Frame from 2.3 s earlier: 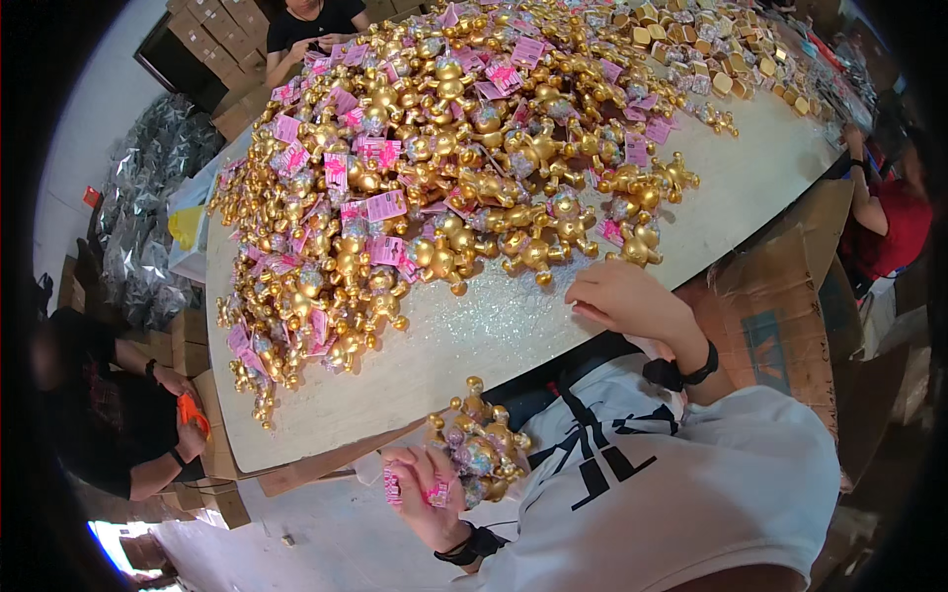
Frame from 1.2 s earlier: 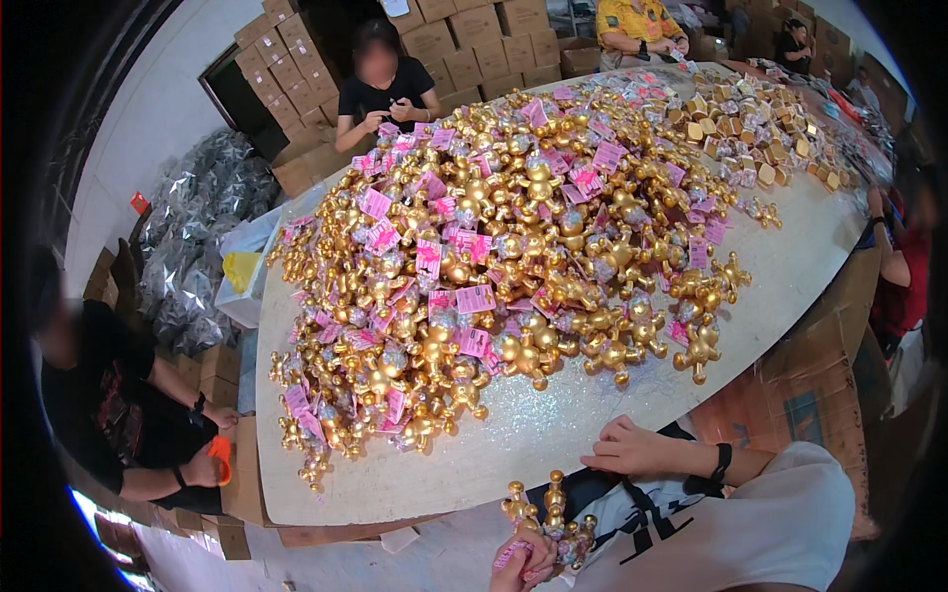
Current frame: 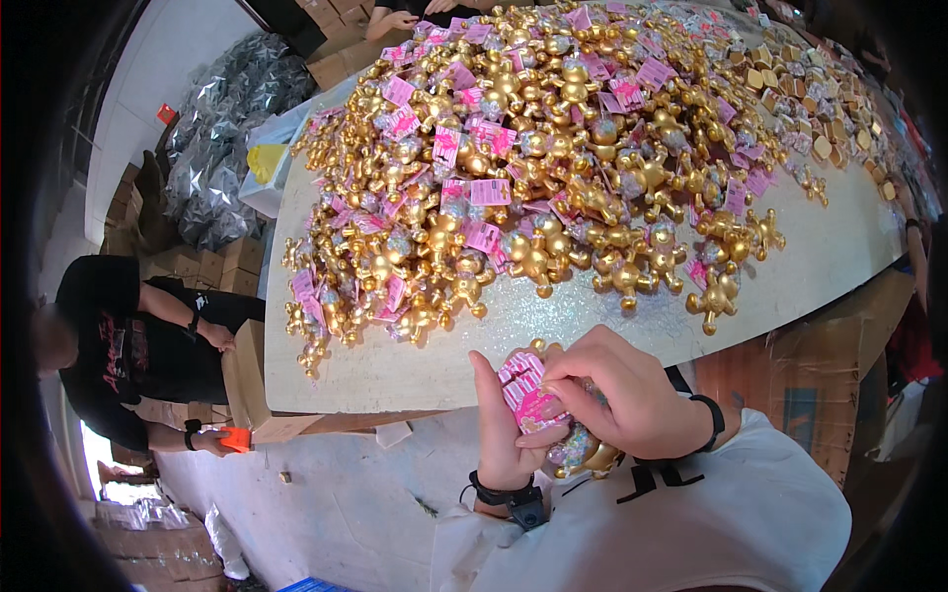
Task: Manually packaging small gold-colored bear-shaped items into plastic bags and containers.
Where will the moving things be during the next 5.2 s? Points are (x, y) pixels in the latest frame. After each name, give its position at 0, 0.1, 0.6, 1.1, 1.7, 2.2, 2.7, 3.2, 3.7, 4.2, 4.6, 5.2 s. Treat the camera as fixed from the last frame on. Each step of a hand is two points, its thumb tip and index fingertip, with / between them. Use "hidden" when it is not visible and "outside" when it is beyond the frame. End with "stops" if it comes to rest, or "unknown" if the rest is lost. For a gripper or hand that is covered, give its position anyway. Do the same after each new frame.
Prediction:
bunch of gold bears with pink tags: (566, 422) (568, 423) (573, 429) (567, 412) (602, 391) (532, 424) (493, 467) (578, 433) (545, 405) (557, 444) (546, 434) (510, 466)
thin clear tying string: hidden hidden hidden hidden hidden (611, 435) hidden hidden hidden (637, 443) (620, 408) (547, 494)
left hand: (463, 354)/(535, 358) (468, 349)/(539, 363) (487, 352)/(553, 369) (503, 386)/(560, 371) (583, 392)/(591, 401) (428, 444)/(452, 448) (376, 495)/(393, 498) (492, 443)/(518, 437) (578, 458)/(566, 445) (454, 454)/(480, 455) (430, 430)/(454, 437) (399, 491)/(413, 494)
right hand: (560, 392)/(557, 373) (559, 391)/(558, 370) (552, 403)/(555, 366) (572, 426)/(559, 398) (605, 395)/(595, 390) (743, 406)/(737, 399) (722, 443)/(719, 441) (585, 494)/(580, 439) (579, 464)/(560, 409) (663, 416)/(650, 417) (661, 396)/(649, 397) (666, 448)/(650, 455)

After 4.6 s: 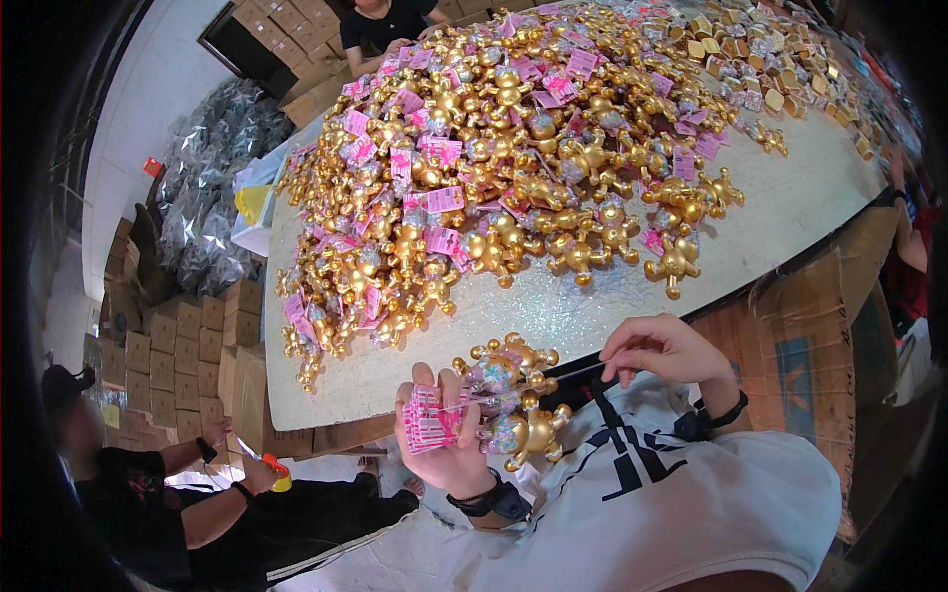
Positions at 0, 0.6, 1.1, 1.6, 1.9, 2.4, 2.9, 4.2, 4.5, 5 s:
bunch of gold bears with pink tags: (501, 403) (481, 443) (530, 437) (523, 416) (553, 404) (546, 397) (546, 394) (542, 421) (529, 453) (577, 422)
thin clear tying string: (570, 371) (513, 465) hidden hidden hidden hidden hidden (552, 465) (549, 460) hidden
left hand: (393, 405)/(415, 411) (378, 473)/(391, 474) (577, 459)/(576, 453) (630, 420)/(631, 409) (577, 394)/(575, 381) (562, 406)/(560, 399) (532, 400)/(560, 389) (562, 415)/(556, 399) (471, 532)/(483, 491) (551, 415)/(550, 421)
right hand: (619, 360)/(606, 362) (633, 411)/(615, 419) (634, 379)/(602, 360) (626, 407)/(611, 407) (602, 375)/(591, 388) (614, 422)/(612, 438) (620, 427)/(620, 428) (617, 536)/(601, 541) (621, 438)/(606, 431) (622, 339)/(615, 346)

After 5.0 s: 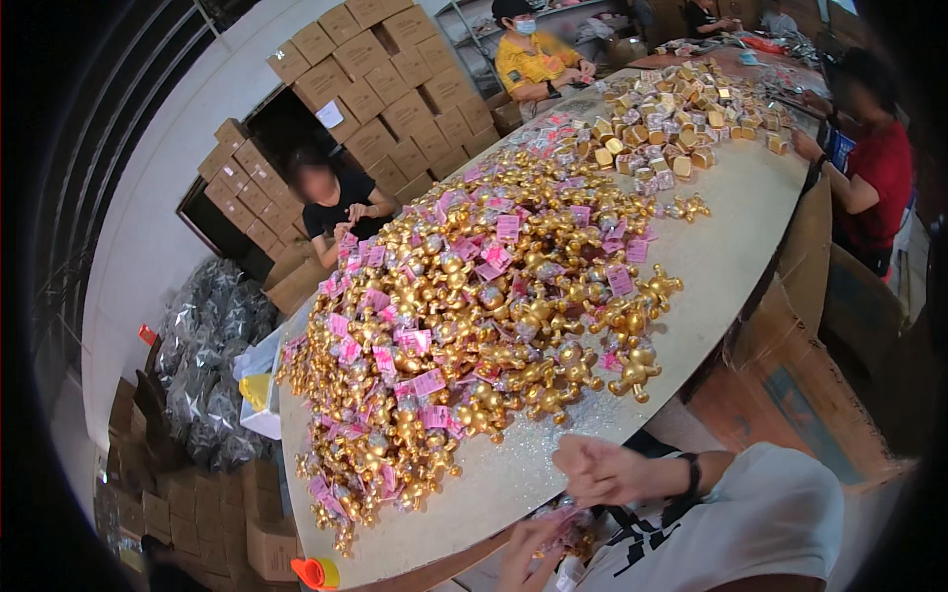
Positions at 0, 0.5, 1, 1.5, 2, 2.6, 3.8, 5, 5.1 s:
bunch of gold bears with pink tags: (575, 533) (568, 513) (552, 531) (571, 527) (613, 496) (583, 506) (590, 517) (525, 540) (537, 557)
thin clear tying string: hidden hidden hidden hidden hidden hidden (528, 473) (491, 440) (473, 441)
left hand: (556, 534)/(556, 538) (604, 499)/(607, 491) (500, 523)/(491, 510) (538, 566)/(530, 567) (576, 571)/(565, 577) (632, 531)/(627, 504) (540, 489)/(524, 476) (461, 581)/(454, 551) (464, 562)/(444, 550)
right hand: (587, 462)/(585, 468) (618, 546)/(614, 542) (593, 544)/(600, 541) (592, 550)/(595, 561) (624, 526)/(621, 529) (590, 524)/(588, 532) (489, 440)/(473, 451) (480, 434)/(475, 440) (447, 442)/(441, 446)

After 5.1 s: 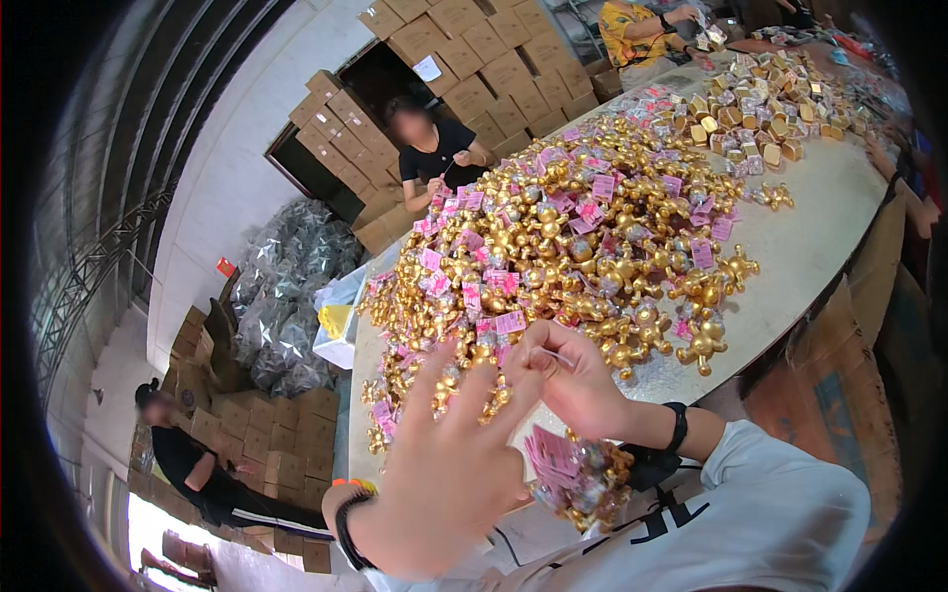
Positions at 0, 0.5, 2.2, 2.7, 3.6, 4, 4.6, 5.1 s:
bunch of gold bears with pink tags: (581, 478) (563, 437) (585, 532) (332, 387) hidden hidden (336, 382) (336, 382)
thin clear tying string: (551, 355) (525, 343) hidden hidden hidden hidden hidden hidden
left hand: (515, 469)/(501, 453) (480, 358)/(370, 355) (559, 589)/(551, 579) (257, 356)/(267, 378) (303, 392)/(314, 378) (566, 401)/(568, 390) outside/(386, 591) (522, 436)/(521, 433)
right hand: (529, 354)/(522, 358) (515, 356)/(512, 344) (619, 488)/(608, 492) (617, 492)/(613, 492) (623, 493)/(625, 491) (622, 523)/(618, 511) (633, 455)/(632, 455) (686, 350)/(696, 311)

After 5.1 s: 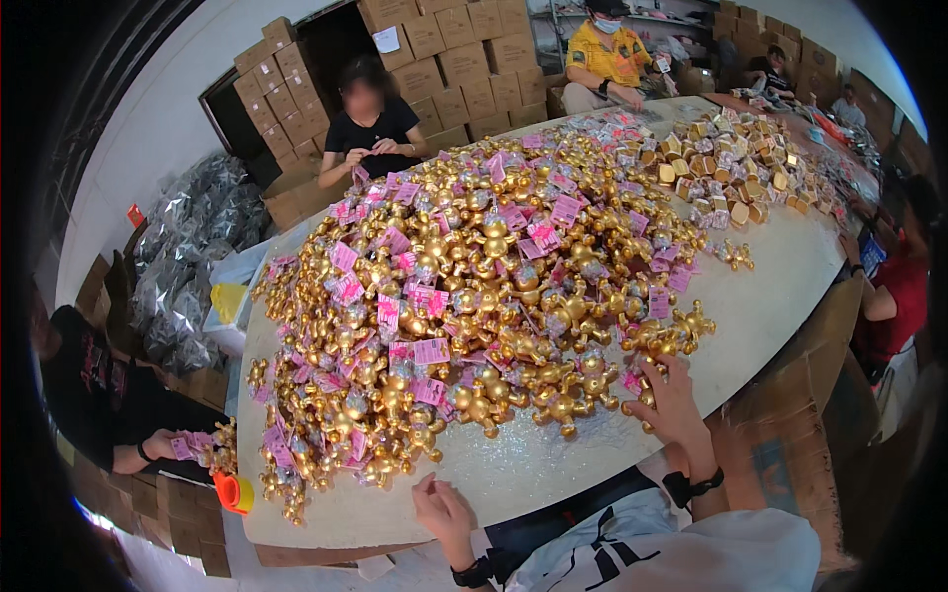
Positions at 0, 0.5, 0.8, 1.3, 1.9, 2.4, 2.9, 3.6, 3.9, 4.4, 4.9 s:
gold bear with pink tag: (655, 391) (673, 366) (677, 414) (608, 512) (557, 509) hidden hidden hidden (541, 527) (585, 536) (589, 496)
gold bear with pink tag: hidden hidden hidden (626, 417) (619, 439) (625, 447) (579, 522) (543, 527) (583, 526) (586, 538) (588, 501)
left hand: (438, 485)/(435, 480) (454, 486)/(454, 483) (491, 480)/(493, 466) (563, 457)/(555, 435) (503, 493)/(491, 478) (575, 497)/(554, 482) (589, 534)/(578, 506) (543, 535)/(522, 513) (494, 502)/(522, 469) (535, 460)/(569, 447) (529, 474)/(537, 443)
right hand: (631, 406)/(646, 366) (675, 347)/(677, 321) (678, 382)/(666, 391) (579, 460)/(585, 478) (633, 393)/(635, 391) (658, 405)/(654, 415) (629, 513)/(607, 496) (641, 460)/(637, 458) (580, 503)/(565, 491) (549, 477)/(537, 455) (579, 472)/(576, 454)

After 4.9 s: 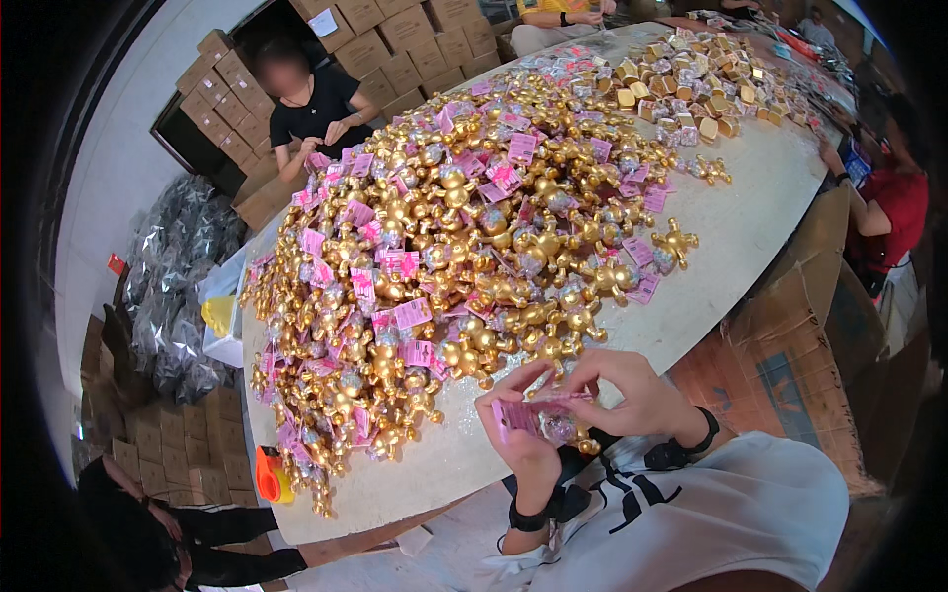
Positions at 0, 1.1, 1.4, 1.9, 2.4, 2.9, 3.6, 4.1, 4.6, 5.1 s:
gold bear with pink tag: (575, 435) (567, 421) (564, 392) (574, 402) (585, 414) (595, 412) (594, 419) (552, 433) (521, 408) (537, 431)
gold bear with pink tag: (581, 440) (569, 388) (573, 375) (590, 372) (610, 367) (618, 385) (620, 394) (574, 409) hidden hidden
gold bear with pink tag: (674, 244) (620, 263) (624, 268) (618, 307) (607, 365) (615, 385) (617, 391) (567, 403) hidden hidden
gold bear with pink tag: (612, 277) (612, 277) (612, 277) (612, 277) (612, 277) (620, 280) (585, 288) (585, 288) hidden hidden
gold bear with pink tag: hidden hidden hidden hidden hidden hidden hidden (540, 205) (605, 403) (551, 415)
left hand: (517, 419)/(524, 385) (538, 386)/(535, 386) (555, 377)/(527, 357) (623, 406)/(570, 332) (567, 379)/(563, 384) (551, 374)/(565, 404) (561, 404)/(555, 383) (528, 401)/(526, 393) (492, 376)/(475, 382) (497, 389)/(488, 349)
right hand: (572, 410)/(566, 391) (667, 244)/(671, 249) (688, 228)/(673, 243) (563, 401)/(536, 374) (661, 241)/(663, 222) (653, 255)/(650, 239) (533, 286)/(529, 262) (527, 151)/(529, 136) (550, 288)/(534, 284) (508, 355)/(498, 342)

